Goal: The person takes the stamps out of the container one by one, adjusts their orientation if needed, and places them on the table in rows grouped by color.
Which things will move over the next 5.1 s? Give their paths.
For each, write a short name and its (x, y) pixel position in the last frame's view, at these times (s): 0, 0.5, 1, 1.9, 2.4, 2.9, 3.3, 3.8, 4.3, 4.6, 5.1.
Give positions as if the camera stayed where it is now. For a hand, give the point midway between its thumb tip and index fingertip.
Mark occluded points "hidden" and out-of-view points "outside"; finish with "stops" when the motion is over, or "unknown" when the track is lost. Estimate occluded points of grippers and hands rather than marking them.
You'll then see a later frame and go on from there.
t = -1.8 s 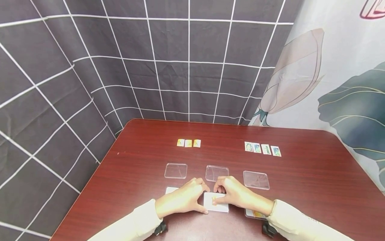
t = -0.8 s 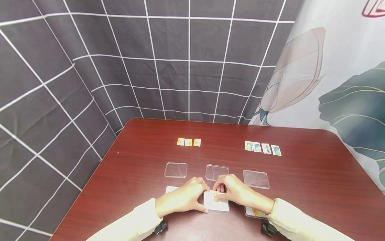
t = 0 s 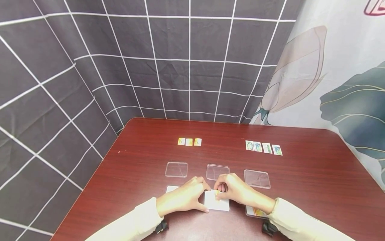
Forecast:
yellow and white stamp: (216, 195) (216, 196) (217, 196) (219, 193) (221, 191) (222, 186) (223, 183) (224, 179) (224, 176) (224, 174) (224, 171)
right hand: (219, 196) (219, 192) (219, 192) (222, 188) (224, 186) (226, 182) (227, 178) (228, 174) (229, 171) (229, 170) (229, 167)

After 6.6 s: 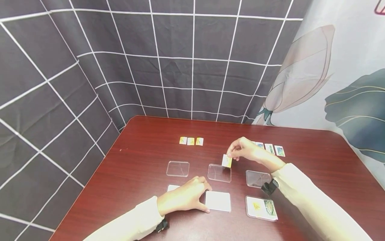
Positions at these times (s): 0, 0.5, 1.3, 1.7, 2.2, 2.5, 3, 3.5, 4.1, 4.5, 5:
yellow and white stamp: (227, 161) (225, 156) (220, 150) (219, 148) (217, 147) (215, 145) (212, 144) (210, 143) stops
right hand: (231, 157) (230, 151) (225, 146) (224, 144) (222, 143) (219, 141) (216, 140) (213, 140) stops

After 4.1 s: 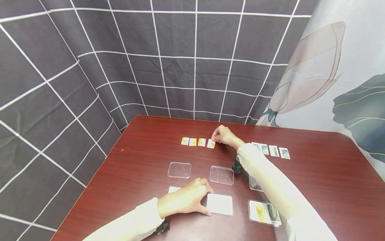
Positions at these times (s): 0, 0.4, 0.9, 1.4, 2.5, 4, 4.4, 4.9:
left hand: (214, 207) (214, 207) (214, 207) (214, 207) (217, 205) (235, 210) (242, 211) (249, 211)
right hand: (216, 140) (215, 141) (215, 141) (215, 141) (221, 140) (242, 154) (248, 162) (257, 170)

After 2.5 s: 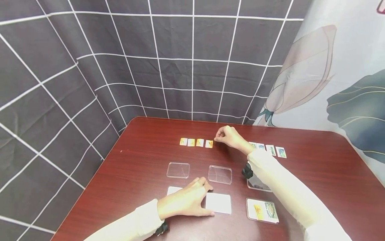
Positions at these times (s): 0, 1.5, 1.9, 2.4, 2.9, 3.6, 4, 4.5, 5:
left hand: (215, 203) (233, 208) (239, 209) (247, 209) (252, 208) (259, 209) (260, 211) (261, 214) (257, 215)
right hand: (219, 140) (239, 154) (245, 161) (254, 169) (263, 175) (274, 185) (276, 192) (274, 197) (272, 201)

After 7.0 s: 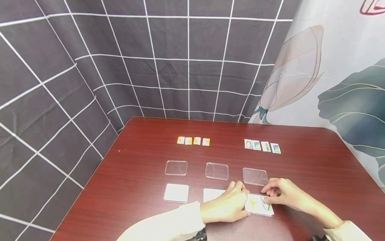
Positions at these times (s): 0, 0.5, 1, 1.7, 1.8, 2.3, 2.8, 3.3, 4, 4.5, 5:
white stamp with green oval picture: (266, 204) (266, 203) (267, 203) (268, 203) (268, 203) (268, 203) (269, 203) (269, 203) (270, 202) (272, 201) (274, 198)
right hand: (266, 199) (267, 200) (268, 201) (269, 198) (269, 197) (269, 197) (269, 197) (271, 196) (274, 194) (276, 193) (279, 192)

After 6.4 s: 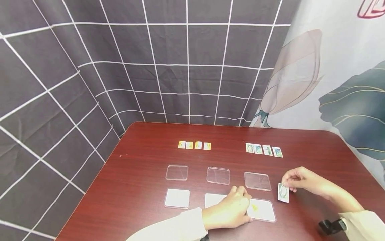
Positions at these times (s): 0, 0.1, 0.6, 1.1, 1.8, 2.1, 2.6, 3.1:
white stamp with green oval picture: (283, 193) (284, 191) (286, 187) (288, 184) (292, 178) (294, 176) (299, 173) (299, 169)
right hand: (289, 186) (289, 185) (292, 181) (294, 178) (298, 173) (300, 171) (306, 168) (306, 164)

